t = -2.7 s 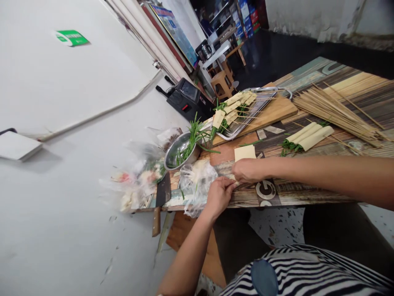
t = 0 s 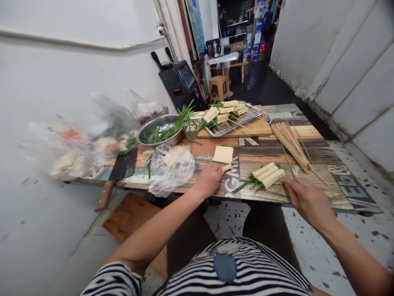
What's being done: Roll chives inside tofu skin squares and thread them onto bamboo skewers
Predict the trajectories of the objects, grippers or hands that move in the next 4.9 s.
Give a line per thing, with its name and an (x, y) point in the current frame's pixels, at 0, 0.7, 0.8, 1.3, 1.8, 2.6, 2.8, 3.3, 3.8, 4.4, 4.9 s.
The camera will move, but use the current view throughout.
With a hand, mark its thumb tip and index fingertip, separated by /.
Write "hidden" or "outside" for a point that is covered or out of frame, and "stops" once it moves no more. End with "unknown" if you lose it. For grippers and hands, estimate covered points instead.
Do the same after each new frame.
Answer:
tofu skin chive roll: (225, 169) (249, 160) stops
skewer of tofu skin chive rolls: (269, 175) (268, 180) (267, 179) (263, 176) (258, 169) (257, 168) (257, 168) (255, 168) stops
bamboo skewer: (302, 144) (302, 144) (302, 144) (302, 144) (302, 144) (301, 140) (301, 139) (278, 188) (271, 191) (266, 189) (261, 185)
left hand: (224, 171)/(222, 174) (247, 161)/(244, 165) (247, 161)/(245, 164) (247, 163)/(244, 167) (249, 164)/(246, 164) (252, 179)/(249, 170) (255, 180)/(249, 172) (250, 178)/(248, 171) stops
right hand: (286, 185)/(285, 186) (286, 190)/(281, 190) (286, 189)/(281, 191) (280, 186)/(278, 191) (272, 178)/(270, 181) unknown

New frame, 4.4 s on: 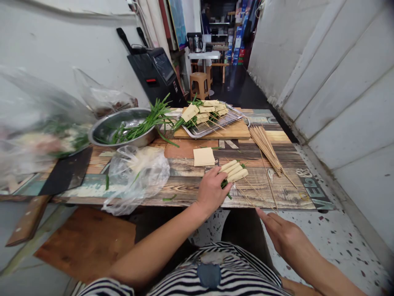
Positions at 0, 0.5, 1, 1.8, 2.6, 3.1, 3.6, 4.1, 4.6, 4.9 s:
skewer of tofu skin chive rolls: (235, 173) (234, 171) (235, 169) (232, 175) (193, 131) (167, 102) (167, 102) hidden hidden hidden
bamboo skewer: (245, 196) (240, 191) (235, 183) (238, 192) hidden hidden hidden hidden hidden hidden
small bunch of chives: hidden hidden hidden hidden hidden hidden hidden (146, 123) (135, 120) (109, 119)
left hand: (230, 182)/(229, 179) (230, 181)/(229, 179) (229, 180)/(229, 179) (207, 178)/(212, 170) (155, 209)/(159, 199) (140, 208)/(139, 197) (131, 216)/(133, 205) (90, 224)/(82, 210) (69, 161)/(74, 150) (90, 113)/(103, 122)
right hand: (270, 225)/(254, 210) (262, 217)/(246, 203) (258, 209)/(244, 197) (250, 195)/(257, 202) unknown

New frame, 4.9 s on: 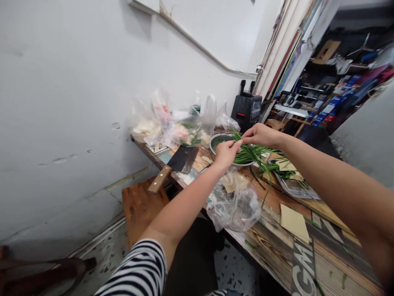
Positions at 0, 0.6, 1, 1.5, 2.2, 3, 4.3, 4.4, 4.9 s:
small bunch of chives: (247, 150) (253, 156) (266, 162) (286, 174) (329, 200) (349, 232) (317, 229) (323, 232) (278, 218)
left hand: (241, 141)/(241, 149) (249, 136)/(244, 143) (256, 147)/(251, 152) (283, 177)/(282, 176) (317, 202)/(316, 214) (380, 229)/(358, 220) (319, 216)/(320, 220) (327, 219)/(328, 221) (285, 205)/(292, 210)
right hand: (240, 140)/(244, 145) (244, 151)/(252, 153) (261, 161)/(270, 163) (292, 180)/(289, 178) (330, 208)/(351, 220) (350, 215)/(355, 225) (350, 246)/(336, 245) (346, 264)/(329, 251) (316, 257)/(307, 237)

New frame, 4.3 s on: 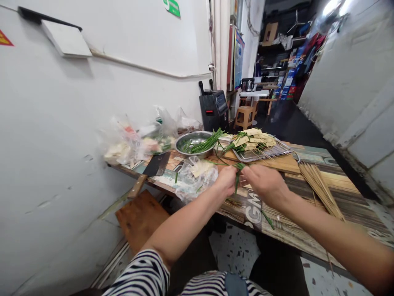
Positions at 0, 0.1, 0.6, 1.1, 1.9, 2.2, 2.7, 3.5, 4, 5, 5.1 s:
small bunch of chives: (239, 173) (241, 173) (220, 177) (206, 188) (235, 197) (285, 211) (298, 214) (292, 204) (283, 217) stops
tofu skin square: (248, 180) (248, 180) (248, 180) (245, 179) (276, 211) (296, 215) (296, 215) (296, 215) (286, 206) stops
left hand: (244, 165)/(245, 167) (246, 165)/(247, 165) (225, 167)/(226, 168) (210, 179)/(211, 179) (238, 187)/(240, 192) (280, 205)/(281, 214) (294, 210)/(291, 219) (292, 205)/(296, 207) (279, 218)/(282, 222) (279, 227)/(276, 219) (280, 226)/(275, 218)
right hand: (247, 173)/(247, 177) (245, 183)/(242, 182) (249, 192)/(243, 182) (247, 185)/(247, 186) (290, 226)/(282, 218) (291, 225)/(292, 202) (294, 219)/(291, 206) (296, 207)/(294, 204) (293, 224)/(286, 222) (288, 223)/(285, 227) (288, 222)/(286, 225)

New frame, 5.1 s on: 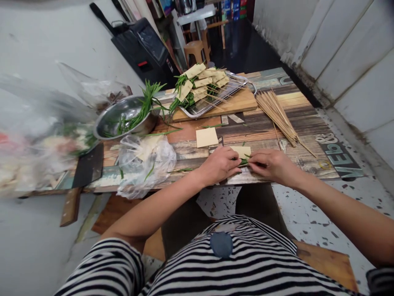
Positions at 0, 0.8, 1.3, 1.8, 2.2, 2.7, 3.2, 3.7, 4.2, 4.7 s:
tofu skin square: (241, 153) (243, 153) (240, 153) (242, 151) (249, 151) (245, 151) stops
left hand: (243, 171)/(240, 165) (243, 163)/(243, 167) (243, 165)/(244, 165) (240, 168)/(242, 164) (245, 163)/(240, 168) (240, 166)/(240, 163) (237, 165)/(239, 161) (240, 162)/(240, 166) (235, 159)/(237, 159) (241, 163)/(238, 164)
right hand: (250, 164)/(249, 167) (258, 161)/(252, 153) (244, 162)/(243, 165) (244, 159)/(243, 164) (247, 162)/(245, 161) (242, 166)/(243, 166) (242, 162)/(248, 166) (244, 161)/(244, 163) (244, 164)/(246, 165) (241, 163)/(247, 164)

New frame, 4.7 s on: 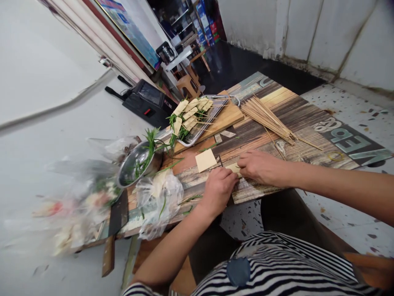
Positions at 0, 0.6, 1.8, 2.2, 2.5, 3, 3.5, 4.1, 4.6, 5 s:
tofu skin square: (234, 169) (235, 168) (234, 168) (235, 168) (236, 166) (236, 161) (240, 161) stops
bamboo skewer: (275, 145) (275, 145) (275, 145) (275, 145) (275, 145) (275, 145) (268, 136) (263, 161) (258, 186) (254, 186)
left hand: (239, 178)/(238, 179) (236, 176)/(236, 177) (238, 175)/(238, 176) (236, 171)/(235, 176) (236, 171)/(237, 170) (237, 166)/(237, 167) stops

